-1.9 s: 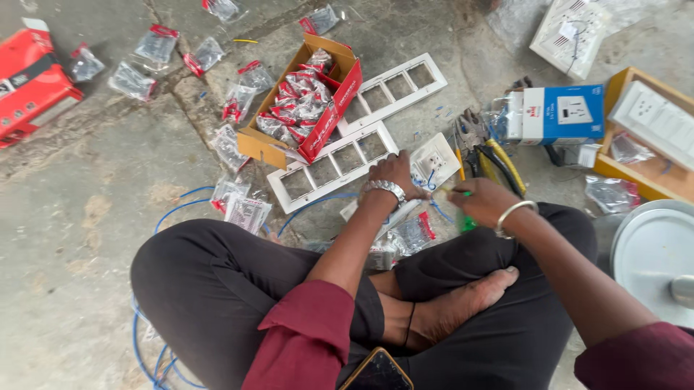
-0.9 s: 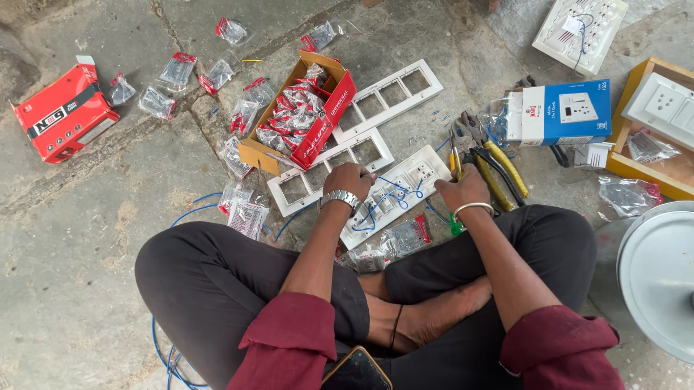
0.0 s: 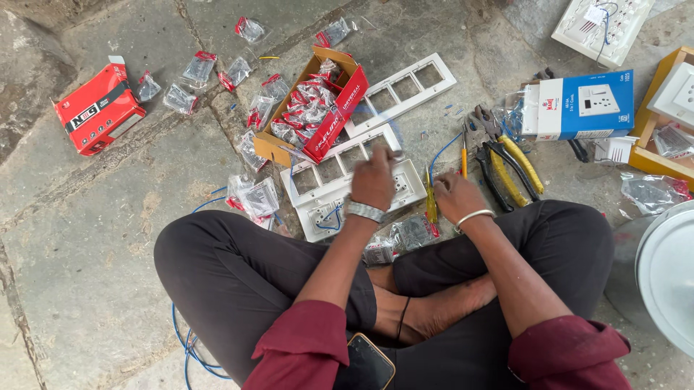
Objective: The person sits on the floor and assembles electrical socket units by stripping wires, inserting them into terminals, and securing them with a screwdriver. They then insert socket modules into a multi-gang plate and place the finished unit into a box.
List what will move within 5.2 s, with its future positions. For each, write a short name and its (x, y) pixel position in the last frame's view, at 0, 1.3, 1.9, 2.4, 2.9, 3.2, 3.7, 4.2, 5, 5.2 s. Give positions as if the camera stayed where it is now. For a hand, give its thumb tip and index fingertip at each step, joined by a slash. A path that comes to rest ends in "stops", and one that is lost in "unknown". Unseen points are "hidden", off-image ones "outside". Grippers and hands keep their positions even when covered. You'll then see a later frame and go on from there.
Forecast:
white wired switchboard with sockets: (361, 202) (361, 202) (361, 202) (361, 202) (361, 202) (361, 202) (361, 202) (370, 202) (390, 172) (386, 166)
black-handled cutting pliers: (497, 163) (485, 156) (491, 148) (443, 207) (406, 226) (404, 226) (413, 218) (493, 149) (458, 164) (450, 161)
length of blue wire: (439, 155) (467, 141) (438, 141) (439, 141) (436, 138) (436, 137) (477, 90) stops
left hand: (388, 169)/(387, 155) (388, 176)/(391, 168) (392, 179)/(395, 172) (389, 190)/(391, 185) (384, 184)/(390, 180) (385, 186)/(391, 180) (377, 168)/(376, 165) (373, 201)/(352, 163) (394, 204)/(360, 152) (398, 201)/(359, 148)
right hand: (434, 182)/(437, 179) (480, 176)/(523, 143) (488, 159)/(528, 150) (456, 220)/(439, 203) (421, 238)/(410, 235) (420, 241)/(412, 239) (425, 236)/(412, 214) (485, 178)/(474, 149) (441, 192)/(470, 177) (435, 178)/(458, 154)

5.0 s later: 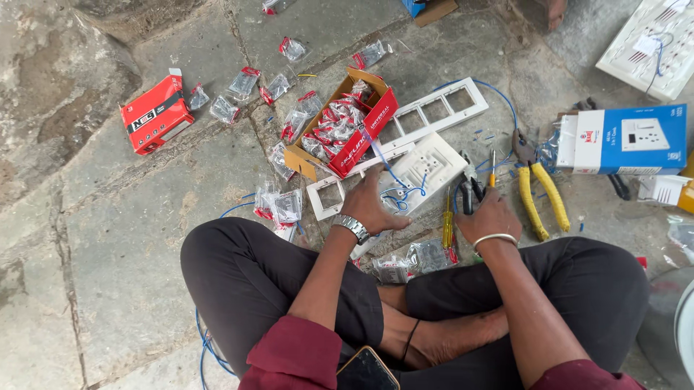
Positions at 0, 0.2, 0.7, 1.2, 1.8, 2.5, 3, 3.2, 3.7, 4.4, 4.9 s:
white wired switchboard with sockets: (406, 191) (399, 186) (394, 205) (389, 181) (391, 164) (402, 173) (425, 180) (424, 185) (374, 208) (455, 167) (544, 85)
black-handled cutting pliers: (471, 190) (466, 187) (462, 202) stops
left hand: (407, 223)/(378, 170) (412, 220)/(377, 165) (396, 190)/(400, 171) (382, 182)/(382, 159) (387, 173)/(408, 163) (397, 180)/(414, 170) (410, 183)/(426, 171) (410, 178)/(425, 172) (342, 157)/(364, 153) (445, 197)/(439, 191) (445, 201)/(444, 181)
right hand: (460, 215)/(493, 200) (452, 200)/(478, 177) (415, 206)/(418, 192) (399, 220)/(400, 196) (395, 237)/(393, 215) (423, 190)/(446, 181) (445, 183)/(456, 185) (442, 191)/(451, 186) (386, 253)/(406, 226) (468, 203)/(484, 179) (512, 156)/(565, 145)

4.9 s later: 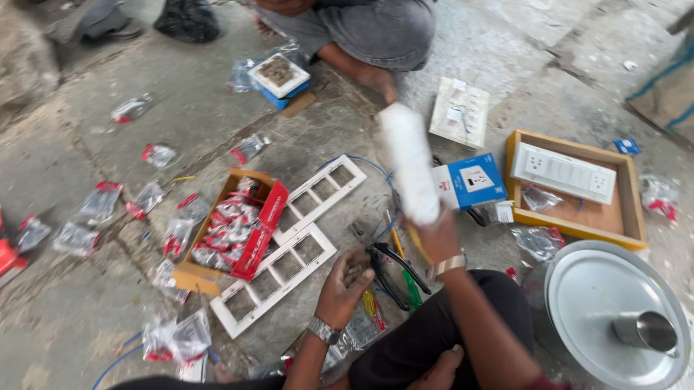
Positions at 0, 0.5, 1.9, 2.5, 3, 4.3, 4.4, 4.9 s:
white wired switchboard with sockets: (410, 165) (458, 108) (421, 196) stops
white four-opening gang plate: (273, 280) (273, 280) (257, 254) (301, 306) stops
clear printed plastic socket wrapper: (323, 367) (323, 367) (323, 367) (338, 343) (333, 325) (301, 329) stops
small white socket module: hidden hidden (322, 355) (342, 338) (338, 319) (306, 323) stops
left hand: (367, 274)/(358, 254) (350, 281)/(349, 273) (209, 294)/(195, 284) (290, 365)/(240, 353) (295, 387)/(284, 375) (310, 334)/(300, 308) (313, 337)/(303, 310) (314, 337)/(303, 315)
right hand: (404, 218)/(436, 198) (441, 132)/(484, 128) (346, 330)/(343, 298) (345, 361)/(325, 315) (338, 344)/(330, 298) (321, 318)/(314, 299) (323, 320)/(315, 297) (328, 323)/(323, 313)

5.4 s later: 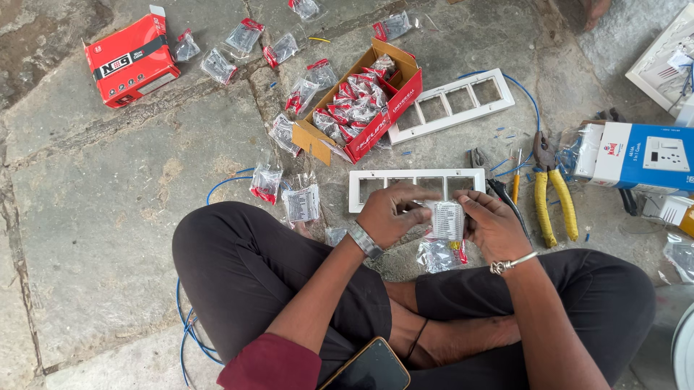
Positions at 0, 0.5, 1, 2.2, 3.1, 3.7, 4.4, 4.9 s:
white four-opening gang plate: (416, 191) (416, 191) (416, 191) (416, 191) (416, 191) (416, 191) (435, 188) (442, 188)
clear printed plastic socket wrapper: (442, 220) (427, 201) (421, 200) (433, 218) (547, 165) stops
small white socket module: (442, 220) (427, 201) (424, 202) (418, 215) (437, 199) (439, 210) (428, 207) (410, 191)
left hand: (432, 215)/(440, 196) (411, 189)/(411, 188) (394, 173)/(392, 164) (404, 162)/(431, 182) (436, 205)/(438, 184) (428, 205)/(424, 181) (392, 169)/(389, 161) (399, 159)/(402, 158)
right hand: (466, 199)/(454, 198) (429, 207)/(424, 205) (425, 211)/(429, 196) (448, 214)/(454, 211) (466, 196)/(460, 190) (446, 213)/(452, 200) (438, 207)/(435, 192) (419, 192)/(423, 180)

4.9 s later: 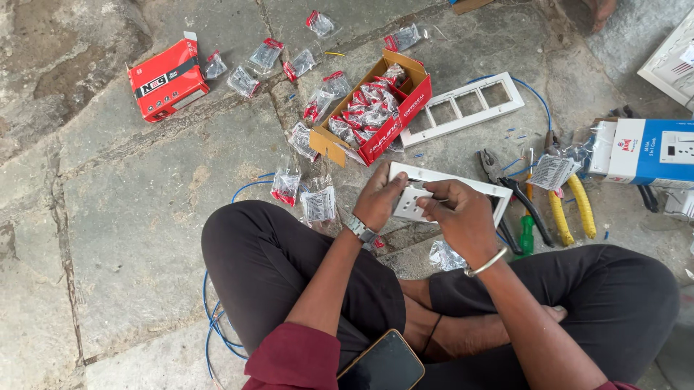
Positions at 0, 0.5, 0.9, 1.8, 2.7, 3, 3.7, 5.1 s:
white four-opening gang plate: (446, 199) (446, 200) (448, 203) (405, 176) (454, 199) (455, 198) (452, 198) (449, 199)
small white socket module: (414, 203) (418, 197) (420, 199) (380, 180) (419, 203) stops
left hand: (403, 173)/(406, 172) (407, 174)/(410, 173) (409, 178)/(411, 175) (391, 171)/(366, 158) (435, 210)/(417, 178) (436, 210)/(417, 178) (435, 203)/(411, 176) (433, 205)/(412, 173)
right hand: (423, 203)/(427, 192) (431, 196)/(434, 185) (430, 197)/(432, 189) (463, 232)/(492, 227) (469, 230)/(472, 211) (467, 231)/(471, 213) (467, 226)/(471, 209) (469, 223)/(471, 206)

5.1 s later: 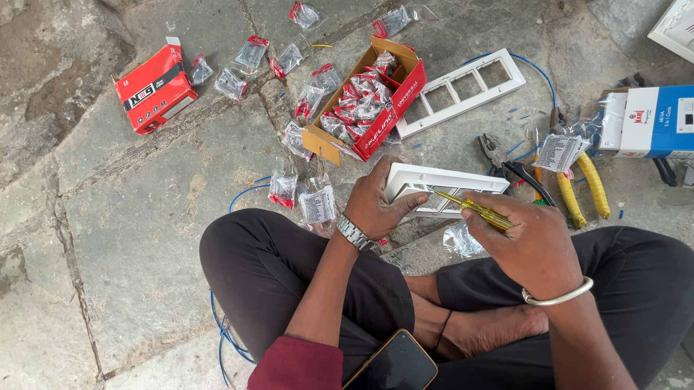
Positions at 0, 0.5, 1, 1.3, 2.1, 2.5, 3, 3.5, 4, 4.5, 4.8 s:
yellow tester screwdriver: (473, 208) (475, 206) (474, 213) (521, 175) (448, 178) (453, 172) (458, 170) (455, 168) (436, 238) (420, 243) (422, 242)
white four-opening gang plate: (446, 192) (448, 191) (453, 193) (445, 190) (449, 194) (451, 190) (452, 183) (449, 175) (416, 168) (433, 187) (429, 186)
small white socket module: (411, 195) (414, 195) (418, 195) (408, 192) (409, 198) (415, 192) (416, 184) (412, 176) (376, 171) (388, 189) (384, 187)
left hand: (429, 200)/(405, 167) (430, 200)/(405, 168) (424, 198)/(407, 164) (414, 199)/(403, 161) (410, 211)/(393, 172) (412, 214)/(405, 158) (413, 200)/(395, 153) (408, 189)/(397, 149) (361, 161)/(361, 157) (389, 190)/(359, 182) (389, 187)/(353, 173)
right hand: (467, 218)/(468, 199) (468, 221)/(470, 199) (473, 225)/(478, 206) (512, 192)/(518, 175) (419, 197)/(441, 170) (425, 191)/(442, 165) (426, 183)/(446, 156) (429, 178)/(447, 151) (427, 242)/(428, 227) (436, 252)/(421, 227) (438, 255)/(423, 229)

